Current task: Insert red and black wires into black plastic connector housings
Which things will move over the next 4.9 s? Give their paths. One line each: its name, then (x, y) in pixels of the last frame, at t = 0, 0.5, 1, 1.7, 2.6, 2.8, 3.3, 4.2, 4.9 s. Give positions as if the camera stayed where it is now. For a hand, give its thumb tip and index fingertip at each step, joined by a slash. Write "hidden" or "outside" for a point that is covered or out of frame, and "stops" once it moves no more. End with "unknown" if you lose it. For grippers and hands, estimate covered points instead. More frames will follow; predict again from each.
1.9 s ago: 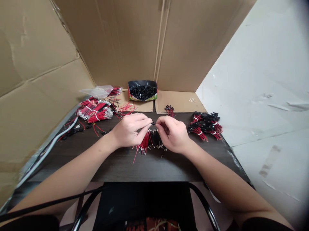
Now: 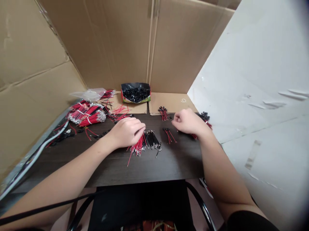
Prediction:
black connector with red and black wires: (171, 119) (166, 130) hidden hidden hidden hidden hidden hidden hidden
black plastic connector housing: hidden hidden hidden hidden (134, 124) (140, 122) (147, 122) (144, 116) (146, 118)
short red wire: hidden hidden hidden hidden hidden (146, 130) (150, 123) (150, 118) (150, 124)
left hand: (144, 128)/(145, 130) (143, 127)/(142, 129) (131, 119)/(135, 118) (128, 128)/(132, 123) (134, 126)/(136, 125) (141, 124)/(144, 120) (148, 123)/(148, 120) (145, 119)/(146, 114) (146, 121)/(148, 116)
right hand: (176, 123)/(177, 126) (170, 132)/(178, 135) (161, 139)/(159, 139) (152, 131)/(149, 129) (145, 135)/(145, 135) (149, 130)/(148, 131) (148, 122)/(151, 121) (151, 118)/(149, 114) (146, 123)/(150, 121)

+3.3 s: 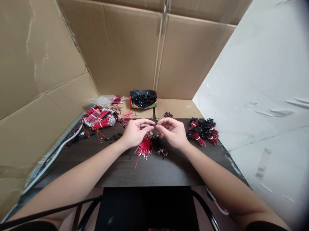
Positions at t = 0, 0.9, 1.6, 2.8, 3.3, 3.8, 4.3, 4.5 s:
right hand: (155, 127)/(158, 125) (158, 123)/(157, 119) (154, 128)/(157, 126) (154, 130)/(158, 128) (155, 130)/(159, 128) (154, 131)/(160, 127) (152, 132)/(156, 130) (154, 129)/(157, 130)

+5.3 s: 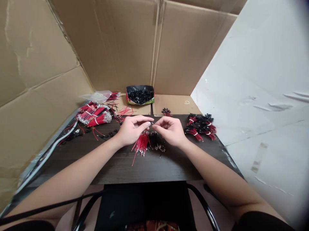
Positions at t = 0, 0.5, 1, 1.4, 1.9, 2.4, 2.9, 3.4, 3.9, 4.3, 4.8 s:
black plastic connector housing: (151, 123) (151, 123) (152, 125) (152, 125) (152, 123) (143, 115) (146, 115) (150, 118) (151, 120) stops
short red wire: (157, 125) (157, 126) (156, 127) (156, 127) (156, 125) (151, 118) (155, 118) (155, 118) (156, 120) stops
short black wire: hidden hidden hidden hidden hidden hidden (159, 152) (155, 121) stops
left hand: (152, 125)/(154, 122) (151, 125)/(154, 122) (152, 126)/(156, 125) (152, 127)/(157, 125) (153, 125)/(154, 121) (144, 115)/(143, 113) (146, 117)/(146, 114) (151, 121)/(150, 117) (152, 123)/(151, 119) stops
right hand: (151, 127)/(156, 129) (151, 127)/(155, 129) (149, 129)/(154, 131) (149, 129)/(154, 131) (150, 127)/(154, 128) (160, 144)/(160, 142) (162, 153)/(161, 156) (157, 123)/(156, 123) stops

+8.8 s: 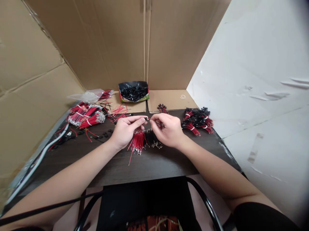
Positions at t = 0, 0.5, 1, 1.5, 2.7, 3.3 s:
black plastic connector housing: (146, 119) (147, 119) (147, 120) (147, 121) (148, 121) (158, 117)
short red wire: (152, 120) (152, 120) (152, 121) (152, 122) (153, 122) (164, 119)
short black wire: (152, 121) (152, 121) (152, 122) (152, 123) (153, 123) (164, 120)
left hand: (147, 121)/(147, 117) (147, 121)/(147, 117) (147, 122)/(147, 118) (146, 123)/(148, 120) (147, 123)/(147, 121) (150, 126)/(150, 122)
right hand: (153, 122)/(151, 123) (152, 121)/(152, 124) (152, 122)/(150, 124) (151, 123)/(149, 125) (153, 125)/(152, 125) (163, 122)/(165, 124)

